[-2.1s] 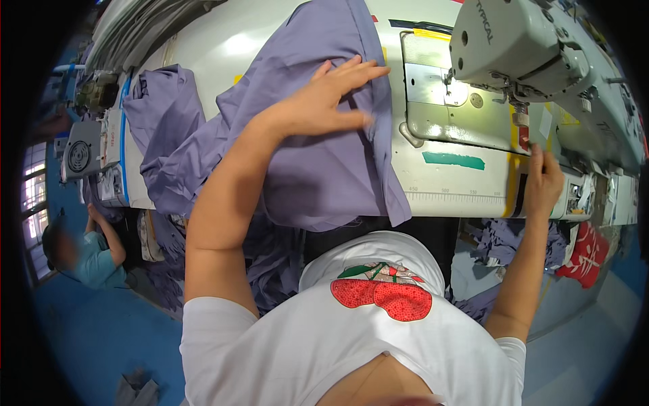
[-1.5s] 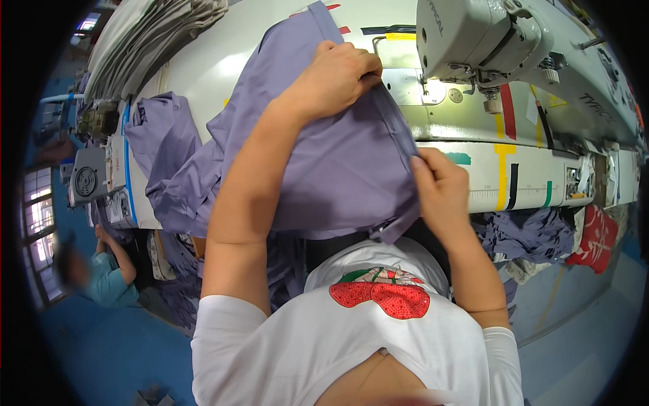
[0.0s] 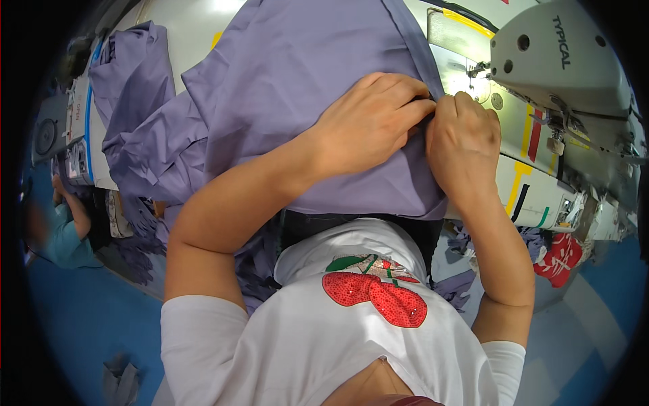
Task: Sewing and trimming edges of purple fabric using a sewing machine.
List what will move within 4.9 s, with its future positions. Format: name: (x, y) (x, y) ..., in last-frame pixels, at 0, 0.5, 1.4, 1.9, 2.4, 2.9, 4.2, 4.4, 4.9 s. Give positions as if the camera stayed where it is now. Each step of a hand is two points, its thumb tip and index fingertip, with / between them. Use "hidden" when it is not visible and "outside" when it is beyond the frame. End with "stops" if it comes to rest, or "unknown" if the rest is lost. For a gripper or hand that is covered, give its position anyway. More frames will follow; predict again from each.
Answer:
purple garment with zipper: (309, 101) (306, 110) (314, 103) (325, 109) (333, 113) (367, 104) stops
left hand: (406, 128)/(432, 107) (411, 127)/(432, 103) (415, 134)/(431, 118) (395, 57)/(398, 30) (434, 58)/(424, 14) (447, 42)/(448, 37) (432, 159)/(462, 137) (429, 164)/(466, 136) (425, 151)/(453, 140)
right hand: (439, 113)/(446, 119) (441, 115)/(450, 119) (462, 120)/(474, 128) (447, 192)/(460, 163) (448, 226)/(446, 199) (445, 224)/(447, 192) (441, 240)/(448, 209) (441, 238)/(449, 209) (435, 259)/(438, 234)

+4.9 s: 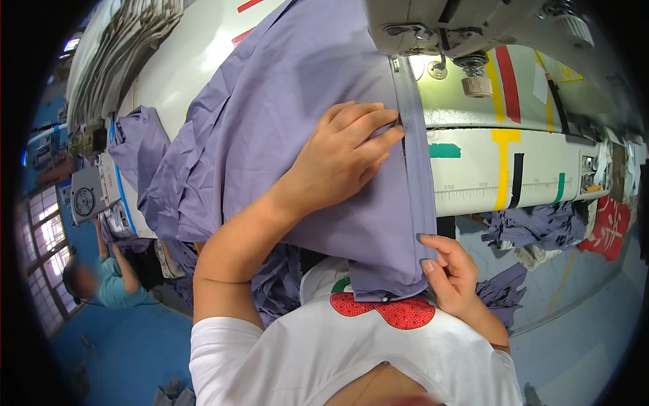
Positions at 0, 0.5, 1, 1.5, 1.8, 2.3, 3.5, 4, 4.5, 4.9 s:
purple garment with zipper: (299, 132) (302, 130) (296, 120) (292, 134) (292, 133) (298, 118) (296, 109) (290, 102) (288, 102) (288, 116)
left hand: (378, 155)/(399, 134) (382, 160)/(407, 131) (386, 165)/(398, 142) (382, 157)/(396, 140) (384, 147)/(401, 132) (402, 143)/(414, 133) (393, 150)/(404, 142) (401, 140)/(406, 130) (394, 140)/(415, 127) (373, 183)/(399, 168)
right hand: (426, 264)/(423, 237) (420, 259)/(417, 232) (414, 210)/(433, 189) (433, 139)/(442, 146) (439, 137)/(441, 144) (442, 139)/(441, 146) (426, 136)/(436, 134) (433, 140)/(436, 129) (468, 138)/(457, 121) (453, 193)/(467, 187)

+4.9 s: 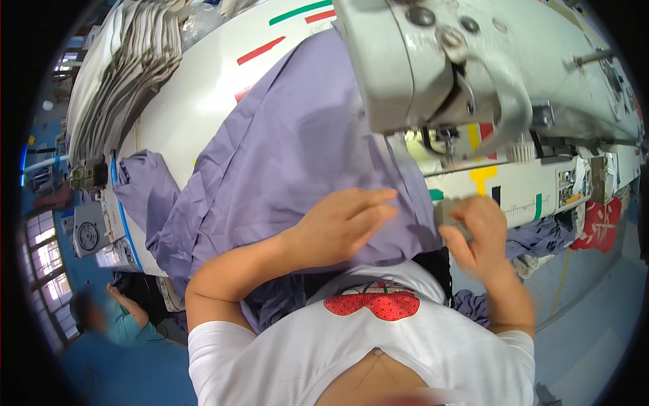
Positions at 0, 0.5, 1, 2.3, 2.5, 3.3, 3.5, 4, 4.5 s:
purple garment with zipper: (294, 173) (293, 203) (293, 210) (292, 211) (293, 212) (298, 216) (296, 212) (300, 200) (300, 193)
left hand: (370, 227)/(391, 214) (282, 196)/(267, 165) (369, 188)/(375, 172) (379, 193)/(397, 182) (381, 191)/(391, 182) (383, 174)/(396, 169) (382, 178)/(391, 172) (378, 186)/(389, 181) (372, 192)/(388, 183)
right hand: (437, 231)/(450, 224) (403, 298)/(400, 296) (400, 306)/(398, 310) (414, 312)/(403, 312) (416, 313)/(406, 313) (416, 314)/(405, 312) (414, 314)/(404, 314) (410, 314)/(400, 316) (405, 315)/(413, 315)

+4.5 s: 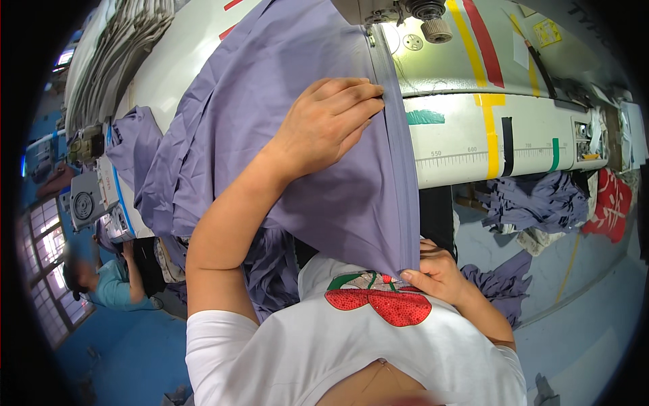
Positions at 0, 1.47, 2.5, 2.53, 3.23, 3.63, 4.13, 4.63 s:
purple garment with zipper: (279, 122) (282, 122) (288, 124) (288, 125) (279, 140) (282, 139) (278, 136) (272, 147)
left hand: (361, 118)/(378, 106) (362, 123)/(387, 98) (338, 134)/(336, 89) (325, 140)/(316, 96) (262, 123)/(244, 92) (260, 124)/(244, 95) (360, 118)/(373, 104) (360, 126)/(385, 111)
right hand: (403, 276)/(413, 277) (408, 257)/(406, 261) (406, 240)/(402, 246) (405, 240)/(401, 246) (404, 236)/(390, 239) (403, 235)/(388, 239) (410, 244)/(392, 247) (414, 245)/(396, 246)

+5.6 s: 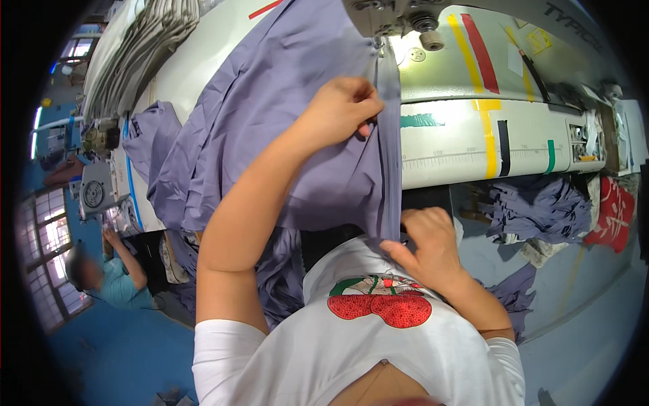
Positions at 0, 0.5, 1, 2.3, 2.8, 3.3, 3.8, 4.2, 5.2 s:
purple garment with zipper: (284, 127) (277, 115) (281, 107) (269, 84) (271, 87) (269, 86) (274, 128) (281, 148) (285, 149)
left hand: (383, 106)/(376, 110) (362, 101)/(360, 102) (369, 106)/(377, 96) (343, 114)/(335, 104) (360, 134)/(354, 123) (339, 130)/(352, 115) (292, 174)/(270, 140) (229, 127)/(216, 105) (359, 124)/(354, 120)
right hand: (387, 243)/(401, 227) (400, 96)/(391, 86) (414, 111)/(407, 104) (395, 118)/(385, 107) (394, 143)/(397, 134) (396, 148)/(400, 133) (387, 218)/(402, 189) (390, 255)/(401, 265) (399, 250)/(400, 261)

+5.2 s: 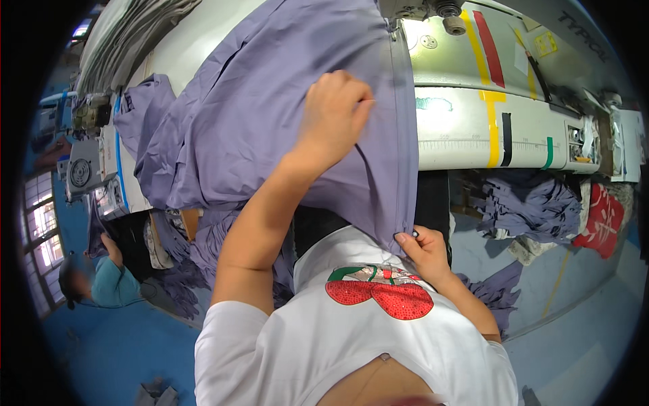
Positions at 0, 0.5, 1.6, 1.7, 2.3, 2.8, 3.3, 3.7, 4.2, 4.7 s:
purple garment with zipper: (289, 122) (294, 111) (302, 109) (301, 110) (297, 105) (302, 101) (294, 96) (291, 97) (297, 107) (293, 109)
left hand: (368, 102)/(364, 97) (390, 102)/(407, 84) (387, 123)/(414, 95) (387, 123)/(412, 94) (386, 136)/(410, 103) (384, 136)/(410, 98) (384, 109)/(406, 73) (381, 91)/(402, 57) (302, 133)/(296, 91) (388, 194)/(407, 174)
right hand: (397, 235)/(397, 246) (399, 250)/(423, 260) (411, 246)/(411, 251) (408, 244)/(406, 248) (408, 232)/(411, 243) (412, 231)/(416, 240) (410, 214)/(412, 222) (406, 203)/(407, 208) (401, 207)/(413, 222) (401, 203)/(410, 220)

